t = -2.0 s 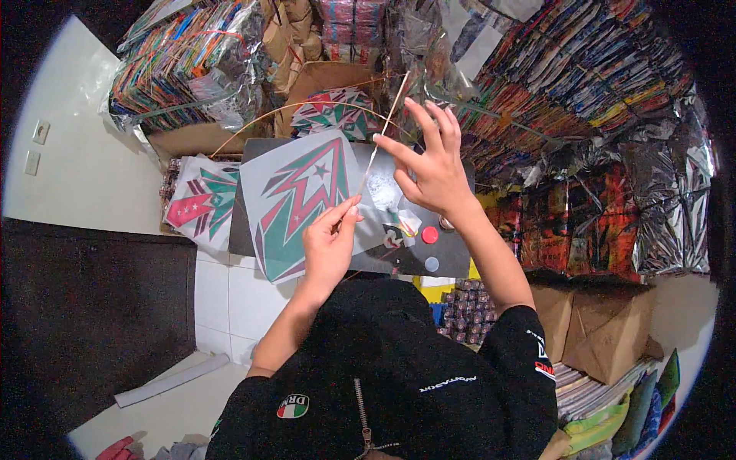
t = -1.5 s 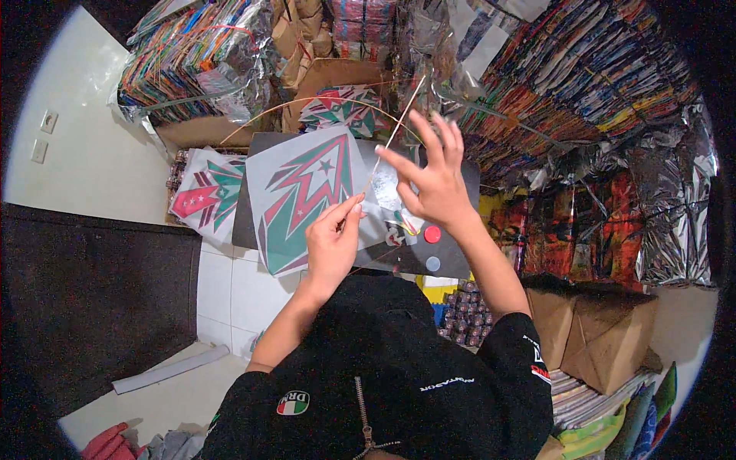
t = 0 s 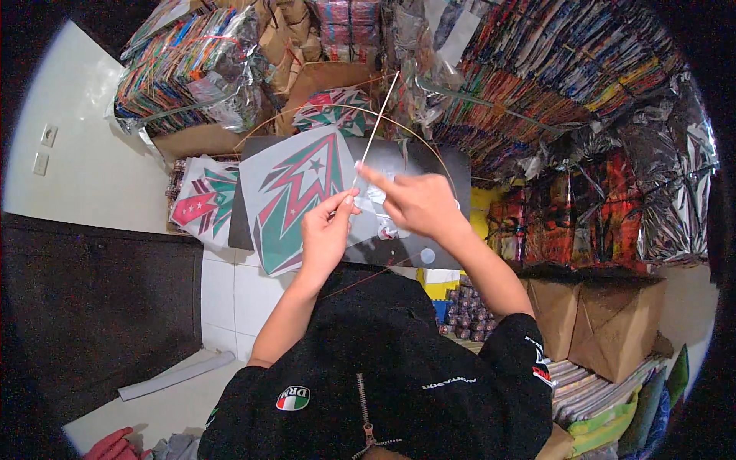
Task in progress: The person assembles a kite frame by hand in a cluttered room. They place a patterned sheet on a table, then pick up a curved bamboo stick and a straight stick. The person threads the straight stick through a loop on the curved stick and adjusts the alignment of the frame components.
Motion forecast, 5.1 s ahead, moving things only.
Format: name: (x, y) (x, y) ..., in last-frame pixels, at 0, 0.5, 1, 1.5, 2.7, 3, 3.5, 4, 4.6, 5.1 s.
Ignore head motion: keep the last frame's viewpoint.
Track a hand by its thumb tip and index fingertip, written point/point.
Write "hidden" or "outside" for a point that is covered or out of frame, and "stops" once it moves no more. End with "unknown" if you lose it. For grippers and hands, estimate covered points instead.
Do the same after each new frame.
bamboo kite frame: (358, 172) (367, 169) (368, 165) (357, 165) (354, 171) (339, 168) (332, 171) (334, 177) (333, 176) (358, 175)
left hand: (350, 199)/(356, 191) (356, 194)/(361, 187) (354, 192)/(359, 185) (348, 191)/(352, 185) (343, 194)/(348, 188) (337, 193)/(341, 191) (326, 203)/(331, 198) (325, 212)/(329, 204) (323, 210)/(306, 194) (341, 211)/(321, 216)
right hand: (390, 200)/(362, 166) (393, 192)/(375, 162) (414, 153)/(400, 118) (397, 142)/(386, 108) (376, 213)/(356, 179) (473, 176)/(478, 157) (454, 213)/(465, 207) (440, 214)/(452, 207) (466, 206)/(473, 196) (390, 202)/(364, 171)

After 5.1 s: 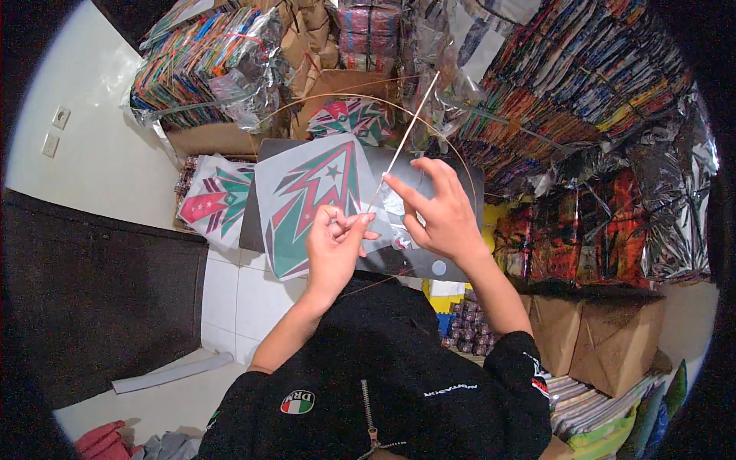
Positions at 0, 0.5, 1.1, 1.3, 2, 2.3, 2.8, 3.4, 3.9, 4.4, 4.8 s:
right hand: (413, 211)/(391, 179) (411, 212)/(390, 185) (411, 204)/(392, 179) (417, 191)/(404, 164) (408, 206)/(390, 172) (404, 214)/(381, 180) (411, 201)/(391, 174) (394, 214)/(376, 195) (408, 200)/(382, 168) (429, 167)/(416, 126) (428, 159)/(430, 116)

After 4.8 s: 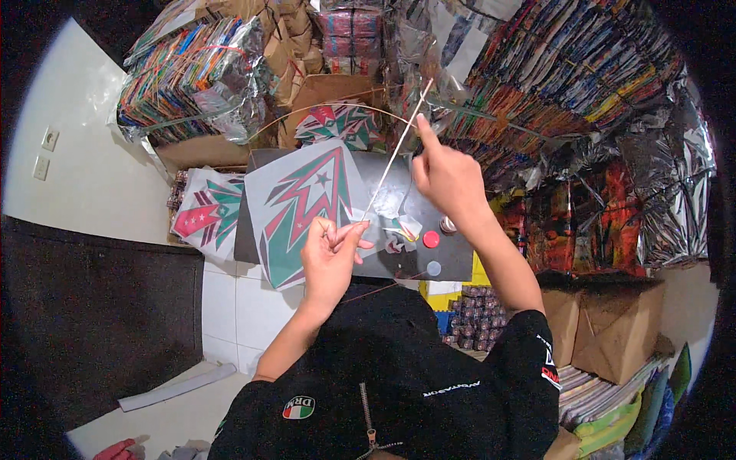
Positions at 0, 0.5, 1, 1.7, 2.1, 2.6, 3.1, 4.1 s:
bamboo kite frame: (378, 187) (364, 178) (328, 149) (345, 125) (350, 134) (311, 153) (264, 183) (260, 183)
left hand: (358, 228)/(337, 236) (348, 221)/(328, 232) (332, 184)/(319, 202) (252, 286)/(246, 265) (288, 154)/(279, 141) (247, 115)/(245, 105) (191, 131)/(192, 124) (182, 122)/(185, 119)
right hand: (416, 164)/(416, 120) (429, 208)/(455, 167) (353, 264)/(389, 205) (374, 245)/(406, 200) (379, 258)/(411, 211) (379, 269)/(398, 219) (458, 204)/(469, 197) (447, 221)/(460, 216)

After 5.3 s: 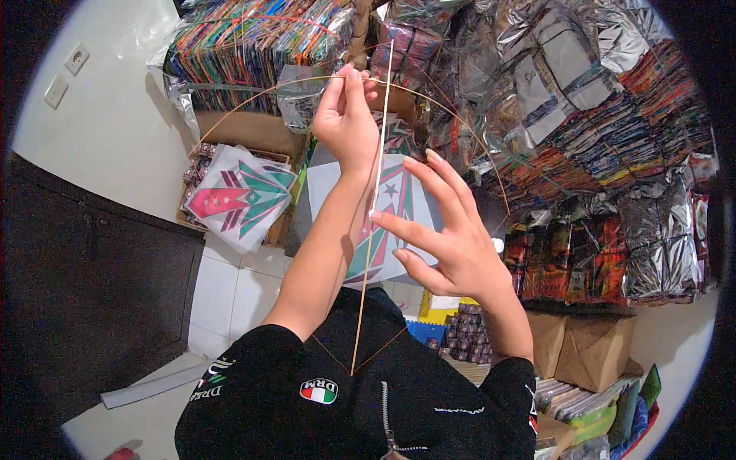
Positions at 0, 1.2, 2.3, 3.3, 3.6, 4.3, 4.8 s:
bamboo kite frame: (376, 193) (369, 204) (361, 209) (358, 207) (363, 203) (372, 200) (369, 203)
left hand: (350, 73)/(354, 66) (347, 78)/(352, 70) (348, 92)/(349, 85) (348, 102)/(347, 96) (343, 102)/(338, 97) (336, 109)/(330, 104) (336, 98)/(330, 93)
right hand: (407, 251)/(381, 221) (394, 239)/(370, 206) (371, 323)/(350, 293) (479, 291)/(476, 262) (497, 244)/(504, 243) (483, 246)/(490, 249) (510, 235)/(507, 219)

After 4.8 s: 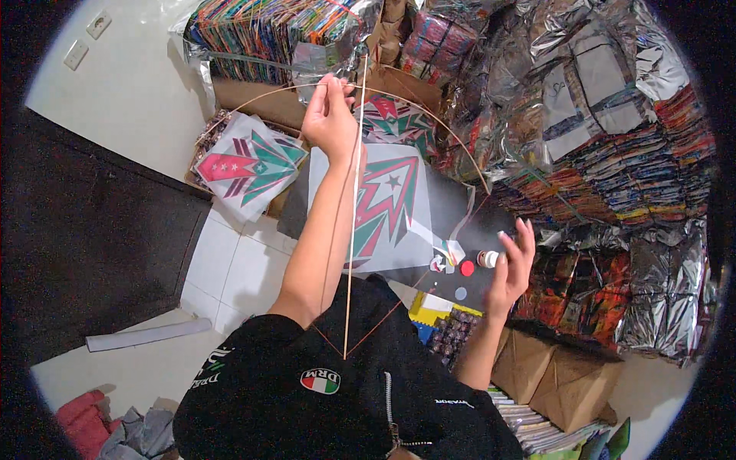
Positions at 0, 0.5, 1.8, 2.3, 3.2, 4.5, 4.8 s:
bamboo kite frame: (355, 193) (341, 208) (318, 205) (329, 207) (333, 217) (354, 189) (363, 190)
left hand: (334, 80)/(332, 75) (335, 91)/(336, 84) (315, 89)/(320, 81) (323, 90)/(327, 82) (327, 90)/(330, 83) (333, 79)/(332, 72) (338, 81)/(336, 74)
right hand: (501, 254)/(501, 237) (345, 310)/(307, 285) (306, 322)/(274, 290) (303, 334)/(280, 301) (300, 370)/(282, 340) (485, 257)/(501, 259) (477, 258)/(488, 258)

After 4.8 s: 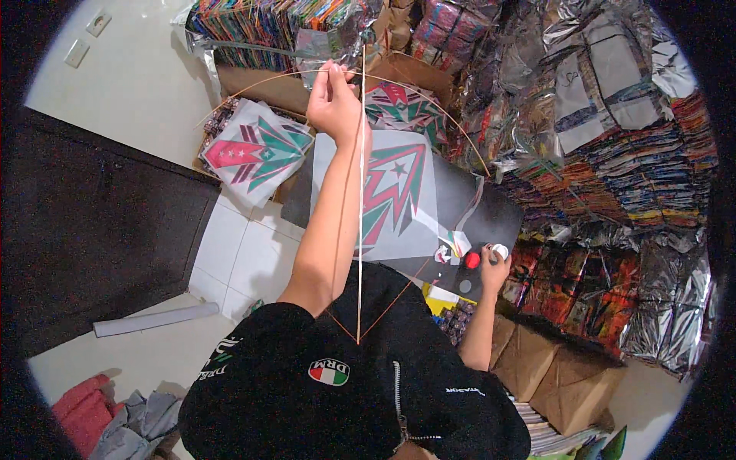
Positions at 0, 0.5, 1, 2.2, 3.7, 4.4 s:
bamboo kite frame: (361, 178) (368, 179) (371, 180) (354, 187) (336, 183) (335, 183)
left hand: (334, 67)/(333, 60) (341, 65)/(339, 59) (340, 64)/(338, 58) (308, 71)/(307, 65) (286, 74)/(284, 68) (283, 76)/(282, 70)
right hand: (484, 250)/(495, 250) (493, 247)/(505, 251) (491, 246)/(496, 254) (373, 344)/(351, 314) (372, 361)/(343, 323) (377, 353)/(343, 303)

